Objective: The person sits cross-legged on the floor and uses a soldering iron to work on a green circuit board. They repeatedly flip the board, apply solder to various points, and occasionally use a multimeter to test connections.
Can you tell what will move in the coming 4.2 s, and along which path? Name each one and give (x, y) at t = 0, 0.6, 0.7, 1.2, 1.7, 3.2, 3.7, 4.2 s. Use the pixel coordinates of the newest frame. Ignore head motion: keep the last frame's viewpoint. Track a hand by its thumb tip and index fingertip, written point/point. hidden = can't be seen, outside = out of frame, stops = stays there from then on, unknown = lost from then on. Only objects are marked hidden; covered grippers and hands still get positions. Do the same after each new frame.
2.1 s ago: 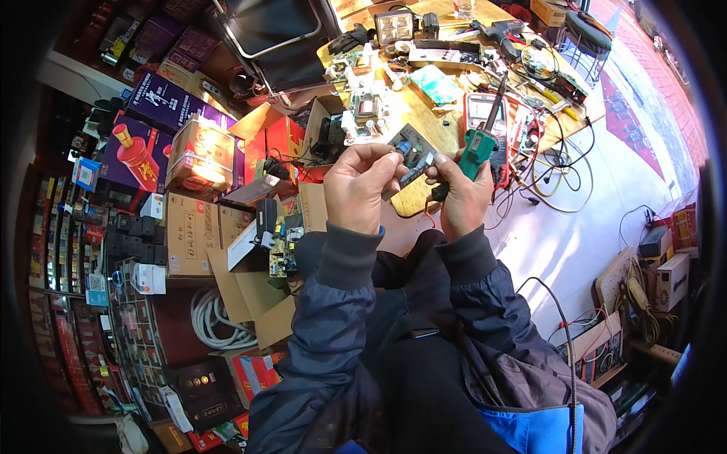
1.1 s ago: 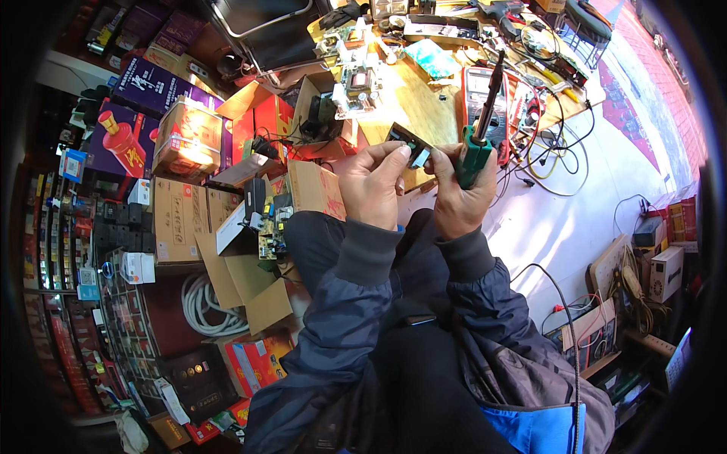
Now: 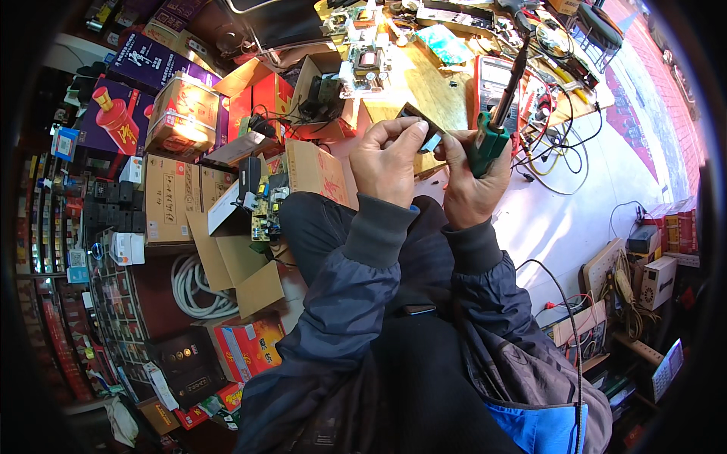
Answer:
green circuit board: (424, 125) (418, 131) (418, 131) (414, 134) (408, 130) (446, 107) (444, 108) (435, 107)
green-handled soldering iron: (492, 132) (485, 139) (486, 139) (480, 145) (485, 142) (526, 132) (523, 132) (515, 133)
left hand: (418, 124)/(416, 123) (411, 130)/(410, 129) (411, 130)/(410, 129) (407, 133)/(407, 132) (414, 135)/(408, 131) (461, 117)/(452, 110) (463, 118)/(454, 114) (454, 116)/(445, 112)
right hand: (448, 139)/(464, 134) (441, 145)/(460, 138) (442, 146)/(461, 139) (438, 153)/(457, 144) (436, 151)/(459, 144) (485, 134)/(497, 132) (481, 134)/(490, 130) (471, 135)/(484, 131)

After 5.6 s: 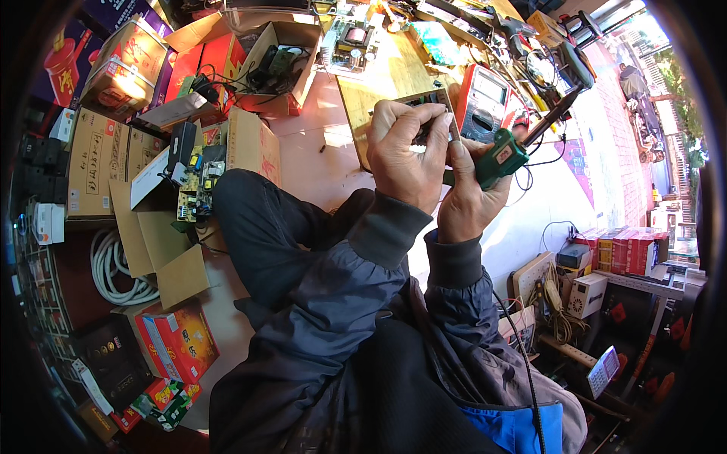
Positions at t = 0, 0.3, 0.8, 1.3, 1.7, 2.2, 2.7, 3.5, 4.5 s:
green circuit board: (429, 107) (430, 107) (433, 111) (432, 109) (431, 108) (431, 108) (427, 109) (365, 131) (355, 154)
green-handled soldering iron: (505, 152) (505, 153) (510, 154) (509, 153) (508, 153) (508, 153) (503, 155) (404, 162) (384, 201)
left hand: (447, 120)/(438, 109) (447, 121)/(439, 110) (452, 124)/(444, 116) (447, 122)/(443, 111) (447, 122)/(443, 111) (446, 123)/(441, 112) (443, 122)/(435, 112) (342, 131)/(345, 130) (320, 175)/(331, 176)
right hand: (460, 145)/(475, 141) (460, 145)/(476, 143) (467, 145)/(474, 143) (467, 144)/(474, 142) (464, 145)/(472, 142) (464, 145)/(472, 143) (455, 147)/(470, 143) (369, 164)/(391, 155) (352, 207)/(374, 191)

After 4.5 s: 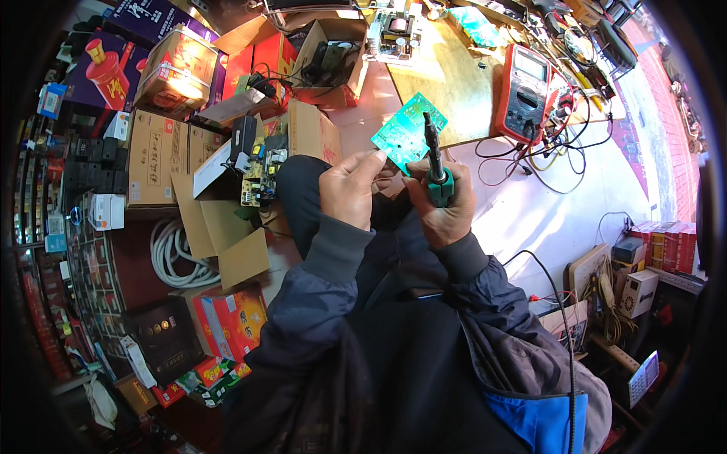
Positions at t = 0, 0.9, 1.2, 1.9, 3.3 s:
green-handled soldering iron: (438, 177) (446, 186) (451, 182) (451, 180) (477, 195)
left hand: (378, 153)/(388, 155) (385, 173)/(393, 166) (388, 169)/(396, 162) stops
right hand: (408, 184)/(428, 168) (416, 192)/(434, 178) (419, 187)/(434, 176) (418, 186)/(434, 176) (493, 223)/(492, 204)

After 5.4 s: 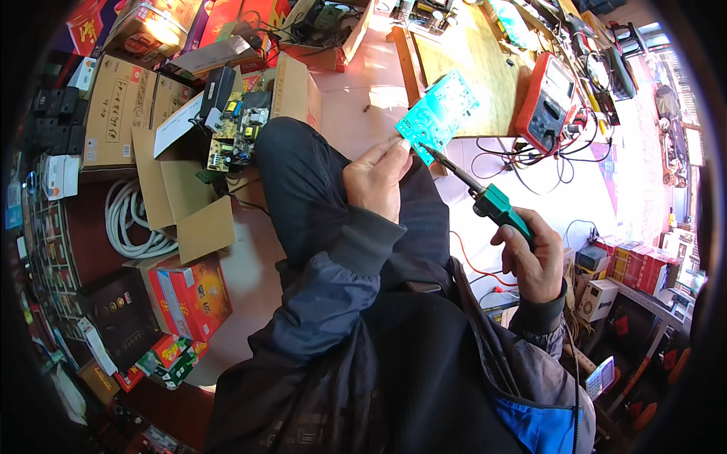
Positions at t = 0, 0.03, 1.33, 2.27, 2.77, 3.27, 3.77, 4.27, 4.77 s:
green-handled soldering iron: (492, 203) (492, 204) (485, 203) (485, 203) (486, 204) (485, 204) (483, 205) (490, 203) (517, 185)
right hand: (507, 228)/(501, 216) (506, 229)/(501, 218) (499, 230)/(495, 219) (498, 231)/(494, 220) (499, 231)/(494, 220) (498, 231)/(494, 221) (497, 232)/(493, 220) (504, 231)/(498, 220) (526, 212)/(516, 202)

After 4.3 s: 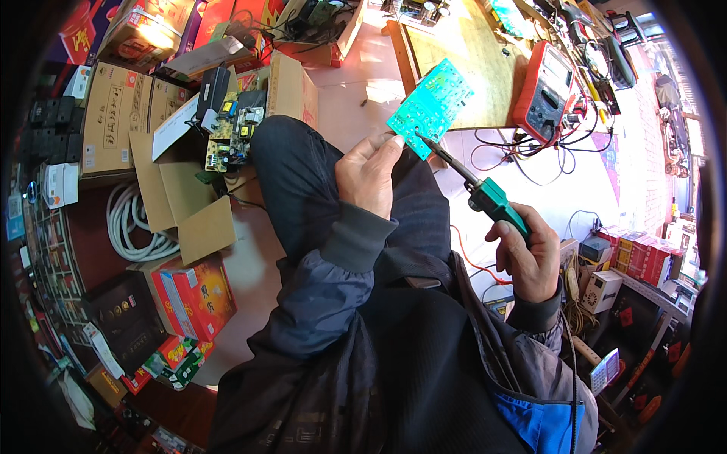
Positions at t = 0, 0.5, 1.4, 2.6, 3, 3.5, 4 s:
green circuit board: (431, 108) (428, 109) (433, 103) (499, 55) (507, 47) (494, 68) (487, 75)
green-handled soldering iron: (488, 196) (516, 177) (479, 122) (569, 67) (582, 53) (579, 60) (573, 57)
left hand: (395, 139)/(401, 142) (393, 140)/(401, 141) (398, 135)/(403, 135) (487, 35)/(490, 30) (500, 29)/(500, 15) (499, 28)/(498, 26) (503, 35)/(499, 38)
right hand: (503, 224)/(497, 213) (525, 205)/(516, 195) (429, 155)/(453, 133) (529, 67)/(534, 69) (542, 46)/(547, 54) (542, 57)/(542, 65) (537, 59)/(537, 66)

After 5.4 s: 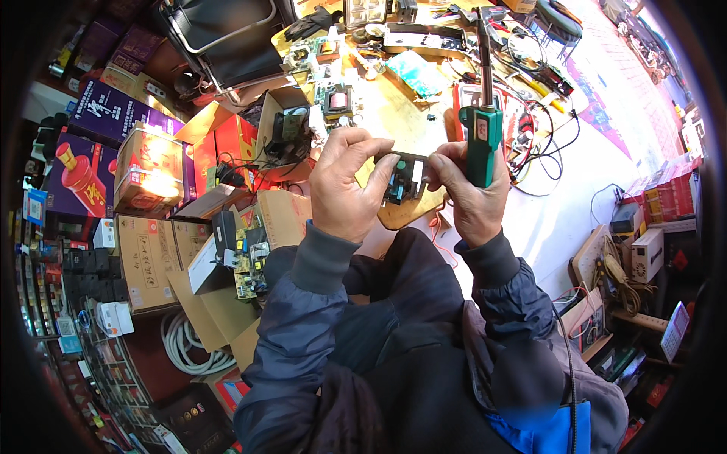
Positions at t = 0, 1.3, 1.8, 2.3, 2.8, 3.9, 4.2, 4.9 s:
green circuit board: (406, 176) (393, 222) (393, 237) (395, 232) (390, 189) (399, 187) (396, 186) (401, 166)
green-handled soldering iron: (483, 125) (471, 212) (455, 252) (466, 244) (464, 188) (472, 192) (473, 184) (514, 214)
left hand: (392, 160)/(388, 144) (366, 247)/(373, 246) (370, 262)/(381, 274) (379, 271)/(389, 274) (388, 232)/(397, 234) (409, 232)/(416, 231) (398, 232)/(411, 228) (410, 207)/(417, 208)
right hand: (438, 156)/(443, 150) (419, 250)/(444, 221) (414, 282)/(435, 249) (423, 272)/(442, 246) (428, 219)/(441, 199) (438, 222)/(450, 207) (440, 217)/(450, 203) (503, 235)/(505, 235)

